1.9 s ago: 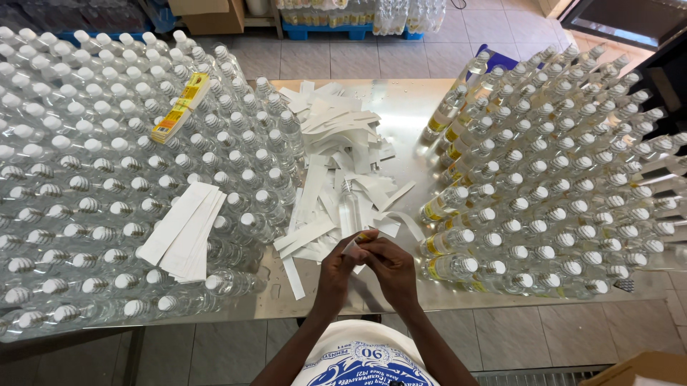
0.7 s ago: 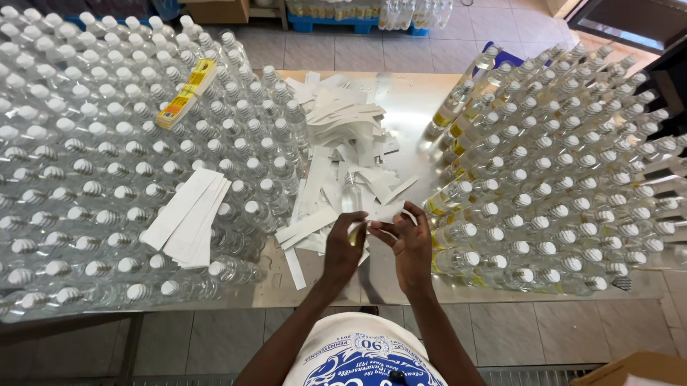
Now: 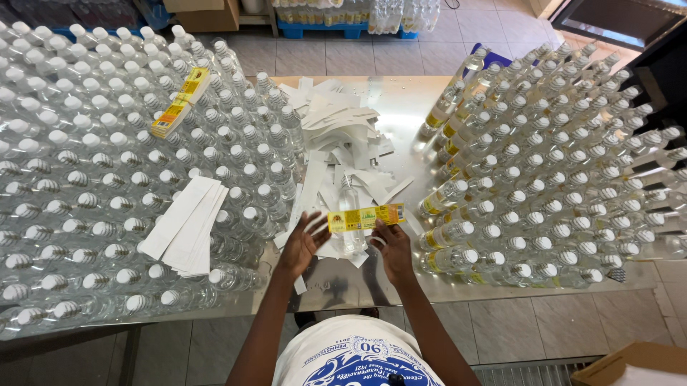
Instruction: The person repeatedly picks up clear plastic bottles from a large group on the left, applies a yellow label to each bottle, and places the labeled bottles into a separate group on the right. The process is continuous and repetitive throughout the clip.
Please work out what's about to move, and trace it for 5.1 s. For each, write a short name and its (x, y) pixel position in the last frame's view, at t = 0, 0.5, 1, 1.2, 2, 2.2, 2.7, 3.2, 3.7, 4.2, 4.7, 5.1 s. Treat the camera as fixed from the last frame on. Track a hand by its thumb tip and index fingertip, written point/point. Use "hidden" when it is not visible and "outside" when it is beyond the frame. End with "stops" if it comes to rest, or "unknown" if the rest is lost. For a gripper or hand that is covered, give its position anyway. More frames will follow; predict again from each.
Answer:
clear plastic bottle: (350, 206) (350, 206) (350, 206) (350, 206) (354, 210) (349, 211) (350, 198) (330, 218) (354, 232) (408, 264) (427, 224) (427, 224)
yellow label: (366, 218) (353, 226) (353, 229) (353, 229) (353, 231) (353, 229) (360, 223) (354, 231) (361, 252) (390, 240) (415, 230) (415, 230)
left hand: (306, 213)/(320, 212) (343, 231)/(344, 235) (344, 233)/(341, 241) (344, 234)/(341, 241) (345, 236)/(330, 235) (344, 239)/(332, 237) (355, 234)/(350, 218) (361, 238)/(349, 223) (374, 256)/(354, 229) (405, 273)/(406, 245) (319, 262)/(323, 252) (177, 240)/(152, 230)
right hand: (378, 220)/(376, 225) (363, 227)/(364, 234) (357, 229)/(364, 236) (360, 230)/(365, 236) (354, 228)/(377, 227) (352, 230)/(378, 223) (358, 237)/(383, 209) (352, 253)/(375, 235) (354, 261)/(371, 228) (396, 270)/(426, 256) (391, 259)/(419, 249) (296, 256)/(290, 234)

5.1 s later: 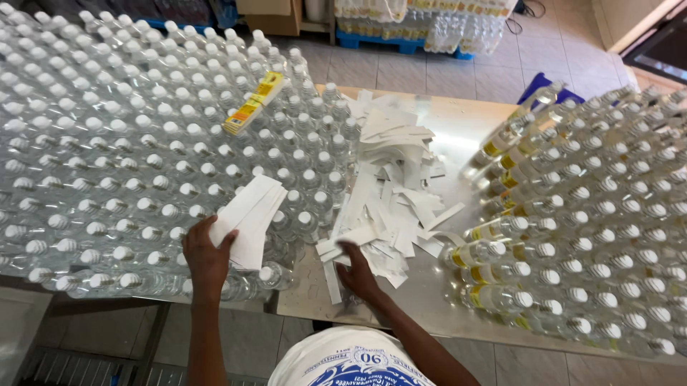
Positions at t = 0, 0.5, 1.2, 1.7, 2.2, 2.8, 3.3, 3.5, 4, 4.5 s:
clear plastic bottle: hidden (338, 192) (390, 229) (407, 235) stops
yellow label: (238, 209) (234, 208) (355, 231) (393, 247) (405, 253) (412, 265) (396, 255) (409, 249) (405, 258) (417, 260)
left hand: (235, 232)/(215, 218) (225, 225)/(217, 214) (344, 255)/(338, 236) (371, 242)/(362, 233) (399, 251)/(398, 242) (409, 259)/(409, 253) (379, 236)/(379, 224) (392, 242)/(386, 224) (372, 244)/(384, 244) (415, 267)/(420, 246)
right hand: (339, 264)/(337, 242) (325, 203)/(338, 179) (378, 244)/(403, 234) (433, 254)/(432, 239) (403, 260)/(407, 239) (424, 254)/(418, 257) (424, 280)/(419, 286) (447, 255)/(443, 252) (430, 257)/(423, 251) (416, 267)/(412, 262)

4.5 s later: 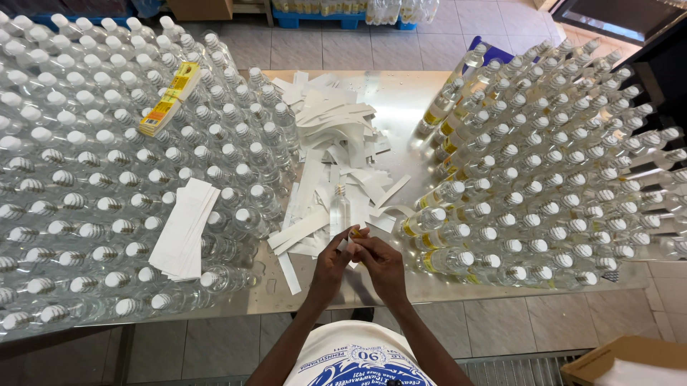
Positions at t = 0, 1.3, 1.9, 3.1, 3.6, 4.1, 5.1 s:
yellow label: (355, 238) (335, 235) (336, 231) (343, 241) (343, 240) (340, 241) (339, 236)
left hand: (352, 245)/(357, 224) (316, 233)/(338, 240) (328, 237)/(325, 242) (326, 241)/(323, 247) (327, 242)/(323, 246) (329, 242)/(326, 247) (338, 240)/(334, 241)
right hand: (355, 245)/(351, 240) (360, 251)/(349, 251) (395, 238)/(377, 231) (352, 241)/(359, 246) (352, 242)/(358, 246) (351, 244)/(370, 243) (338, 244)/(354, 222)

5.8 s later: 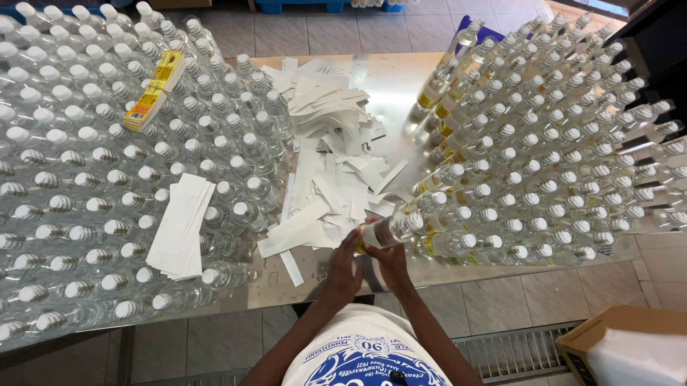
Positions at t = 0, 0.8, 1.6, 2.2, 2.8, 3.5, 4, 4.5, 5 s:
clear plastic bottle: (386, 231) (410, 251) (428, 231) stops
clear plastic bottle: hidden hidden hidden (249, 204) (330, 198) (334, 210) (342, 202) stops
yellow label: (368, 236) hidden (414, 235) stops
yellow label: hidden hidden hidden (173, 221) (146, 217) (117, 208) (172, 213) (238, 202) (354, 227)
left hand: (358, 267)/(362, 233) (415, 263)/(417, 231) (239, 245)/(235, 237) (173, 250)/(142, 244) (130, 250)/(117, 252) (108, 257)/(102, 248) (138, 255)/(129, 248) (252, 235)/(224, 214) (343, 227)/(334, 214)
right hand: (359, 245)/(371, 217) (406, 260)/(423, 241) (365, 241)/(361, 235) (260, 211)/(261, 181) (324, 206)/(350, 193) (342, 213)/(355, 194) (348, 220)/(358, 205) (329, 232)/(324, 219) (345, 239)/(349, 212)

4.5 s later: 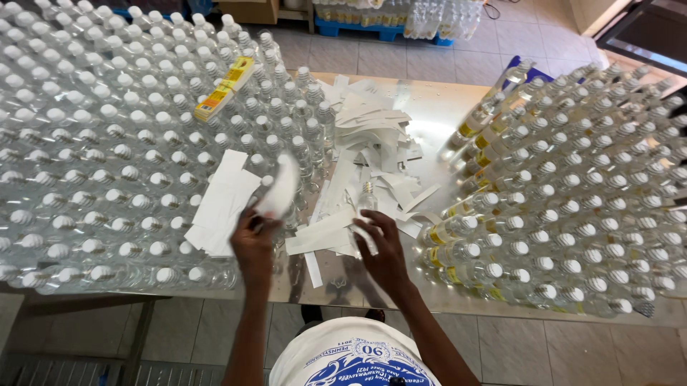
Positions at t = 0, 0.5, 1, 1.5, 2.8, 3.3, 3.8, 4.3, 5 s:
yellow label: (279, 191) (381, 230) (408, 220) (390, 227) (387, 244) (368, 235) (375, 238) (388, 230) (395, 229)
left hand: (286, 223)/(265, 200) (371, 228)/(364, 216) (394, 244)/(381, 222) (385, 230)/(380, 222) (388, 241)/(386, 226) (348, 220)/(340, 207) (372, 227)/(367, 209) (392, 251)/(383, 221) (301, 230)/(304, 229)
right hand: (356, 234)/(353, 220) (372, 240)/(379, 215) (434, 216)/(437, 214) (385, 238)/(394, 217) (396, 234)/(390, 237) (394, 254)/(389, 260) (387, 237)/(386, 236) (389, 236)/(386, 233) (433, 236)/(429, 233)

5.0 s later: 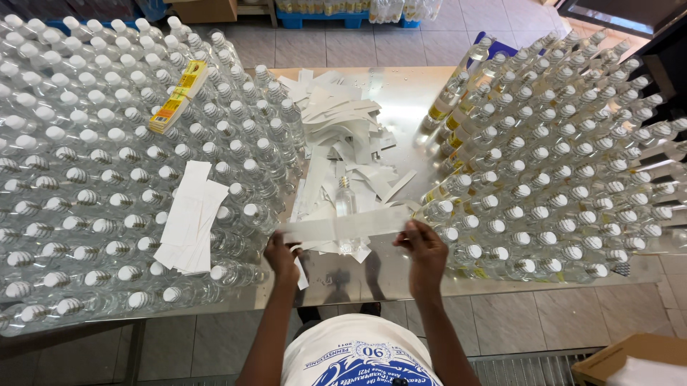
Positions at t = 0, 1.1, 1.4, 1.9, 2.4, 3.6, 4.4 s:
clear plastic bottle: (346, 208) (346, 208) (346, 208) (346, 208) (346, 208) (353, 198) (323, 216)
yellow label: (374, 222) (333, 216) (347, 225) (346, 232) (347, 232) (364, 226) (348, 225)
left hand: (281, 234)/(284, 232) (325, 222)/(324, 224) (342, 228)/(339, 232) (342, 234)/(337, 240) (344, 235)/(338, 240) (341, 228)/(320, 219) (352, 234)/(341, 214)
right hand: (409, 226)/(405, 224) (368, 237)/(369, 239) (361, 230)/(361, 231) (356, 231)/(364, 235) (358, 233)/(366, 234) (364, 229)/(361, 228) (340, 257)/(352, 230)

